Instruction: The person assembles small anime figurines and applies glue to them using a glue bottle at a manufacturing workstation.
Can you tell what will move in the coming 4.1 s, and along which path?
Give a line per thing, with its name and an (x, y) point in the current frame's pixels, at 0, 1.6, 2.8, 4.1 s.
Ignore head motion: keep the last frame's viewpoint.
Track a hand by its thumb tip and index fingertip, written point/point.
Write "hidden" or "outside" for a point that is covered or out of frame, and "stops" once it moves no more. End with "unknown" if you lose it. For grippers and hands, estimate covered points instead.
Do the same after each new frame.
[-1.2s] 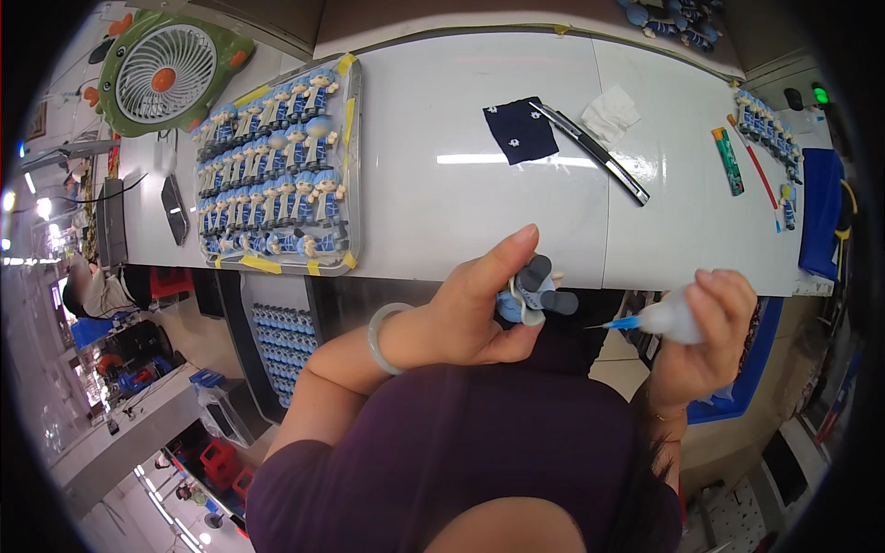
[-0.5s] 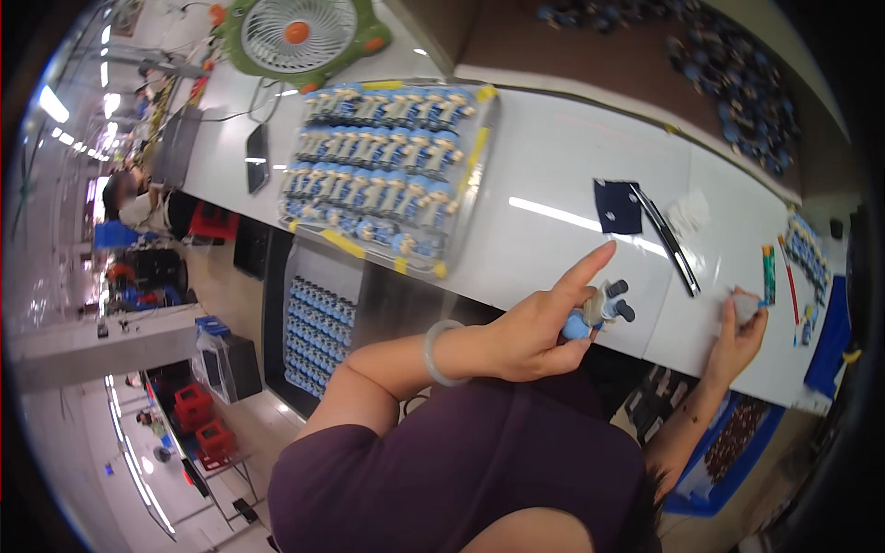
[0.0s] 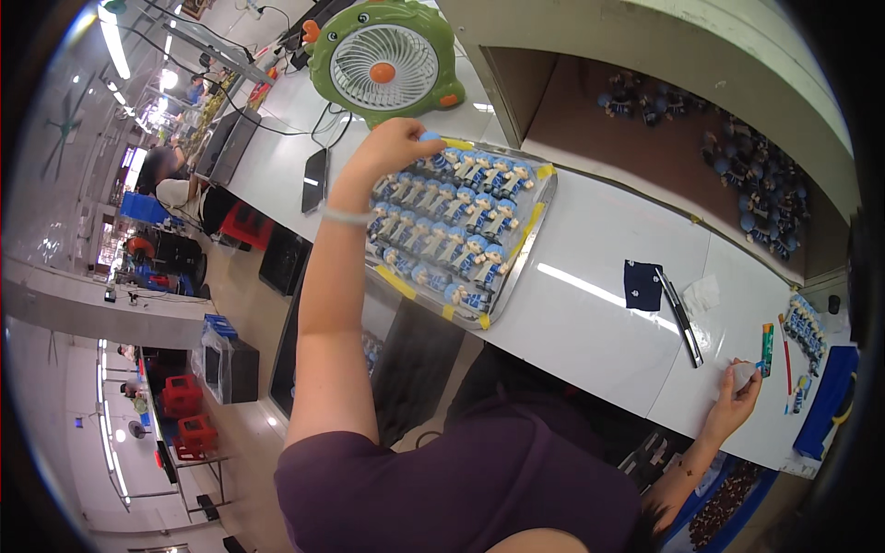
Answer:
left hand: (441, 147)/(425, 141) (428, 178)/(451, 135) (733, 138)/(740, 124) (604, 424)/(637, 372)
right hand: (732, 370)/(744, 365) (731, 371)/(744, 365) (723, 370)/(738, 367) (628, 434)/(651, 409)

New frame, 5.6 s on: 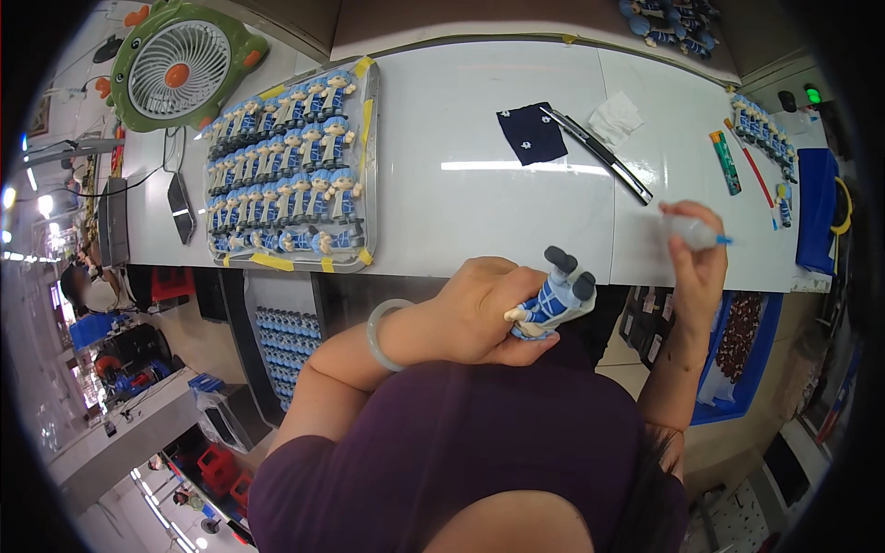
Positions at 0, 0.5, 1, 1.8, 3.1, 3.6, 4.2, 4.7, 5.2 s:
blue-haired anime figurine: (549, 301) (542, 279) (541, 277) (536, 283) (575, 284) (570, 296) (524, 264) (531, 240) (535, 241)
glue bottle with blue nozzle: (693, 232) (649, 301) (658, 311) (656, 319) (659, 323) (639, 340) (685, 159) stops
left hand: (555, 340)/(555, 292) (554, 334)/(545, 281) (560, 327)/(536, 277) (557, 332)/(533, 276) (547, 308)/(561, 254) (548, 298)/(556, 266) (510, 275)/(519, 243) (516, 250)/(521, 221) (520, 249)/(526, 223)
right hand: (671, 235)/(681, 210) (641, 296)/(655, 273) (667, 312)/(656, 294) (653, 318)/(647, 310) (585, 331)/(613, 301) (573, 357)/(604, 332) (667, 169)/(678, 152) (723, 173)/(732, 163) (742, 150)/(739, 187)

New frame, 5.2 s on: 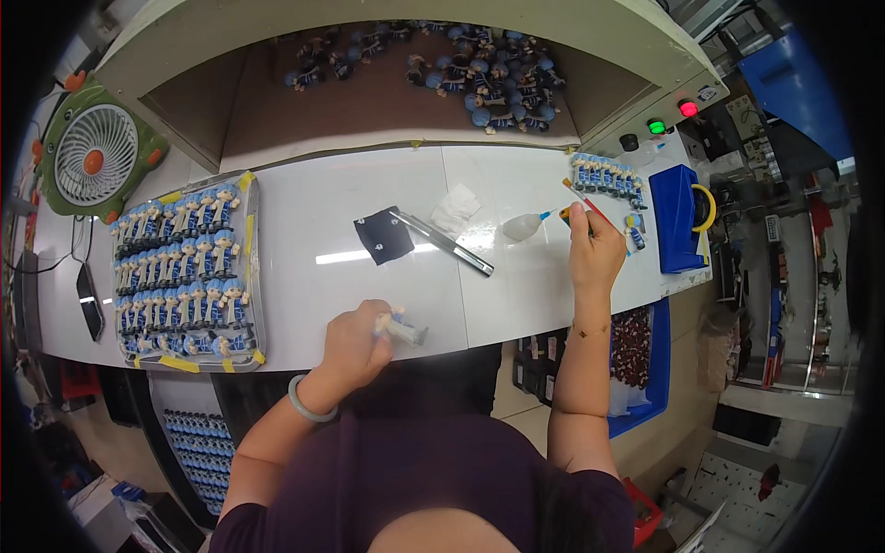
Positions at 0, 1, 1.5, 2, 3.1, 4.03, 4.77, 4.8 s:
blue-haired anime figurine: (396, 326) (406, 341) (419, 355) (414, 330) (388, 381) (391, 379) (394, 371) (393, 370)
glue bottle with blue nozzle: (521, 227) (521, 227) (521, 227) (521, 227) (474, 347) (487, 349) stops
green lighter: (568, 217) (588, 224) (570, 248) stops
left hand: (385, 335)/(386, 313) (387, 345)/(390, 322) (413, 379)/(401, 341) (407, 343)/(415, 297) (406, 393)/(400, 352) (404, 387)/(398, 345) (406, 381)/(401, 337) (408, 381)/(401, 336)
right hand: (573, 207)/(577, 236) (588, 224)/(586, 227) (515, 308)/(528, 279) (428, 363)/(436, 343) (470, 348)/(462, 324) (496, 349)/(473, 334) (496, 343)/(474, 330) (497, 341)/(474, 329)

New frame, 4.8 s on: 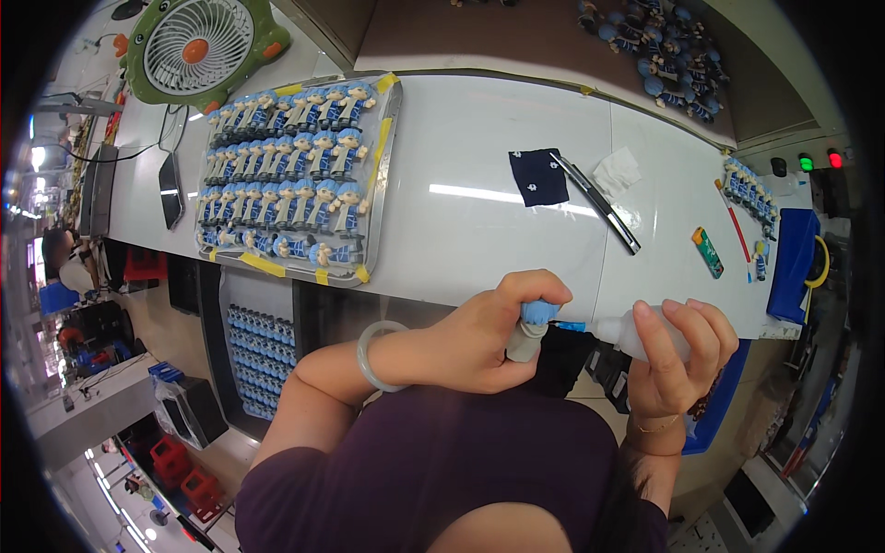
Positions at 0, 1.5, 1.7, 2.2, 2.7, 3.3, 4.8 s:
blue-haired anime figurine: (530, 330) (544, 270) (557, 271) (560, 309) (554, 325) (567, 335) (522, 321)
glue bottle with blue nozzle: (639, 333) (681, 232) (681, 232) (681, 232) (681, 232) (681, 232) (625, 316)
left hand: (534, 345)/(559, 296) (557, 325)/(544, 219) (522, 300)/(550, 214) (533, 327)/(541, 278) (525, 349)/(540, 301) (524, 357)/(547, 314) (530, 345)/(535, 313)
right hand: (642, 330)/(634, 312) (547, 339)/(581, 292) (542, 325)/(573, 281) (557, 329)/(588, 304) (560, 342)/(589, 322) (587, 343)/(598, 318) (601, 325)/(618, 292)

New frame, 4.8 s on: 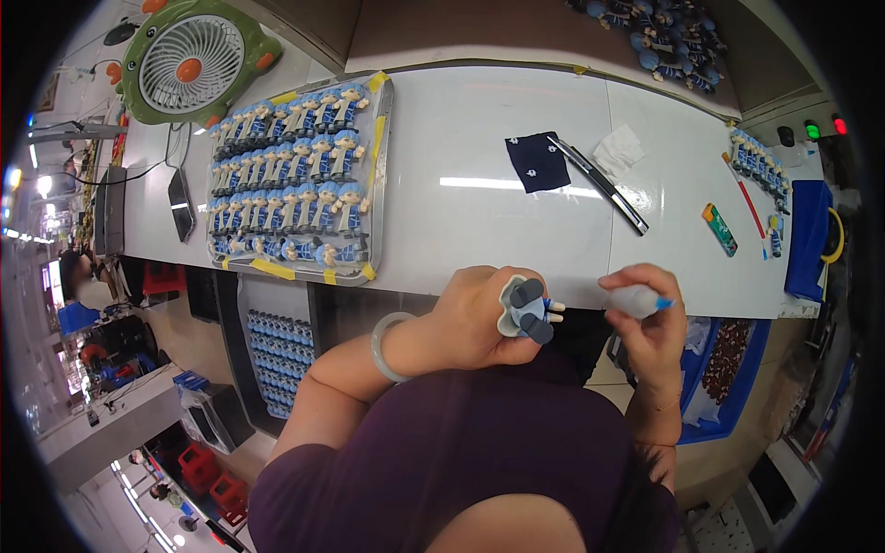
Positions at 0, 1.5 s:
blue-haired anime figurine: (527, 310) (522, 335)
glue bottle with blue nozzle: (635, 300) (623, 331)
left hand: (537, 334)/(539, 301) (540, 364)/(530, 323)
right hand: (611, 310)/(627, 275) (604, 334)/(614, 307)

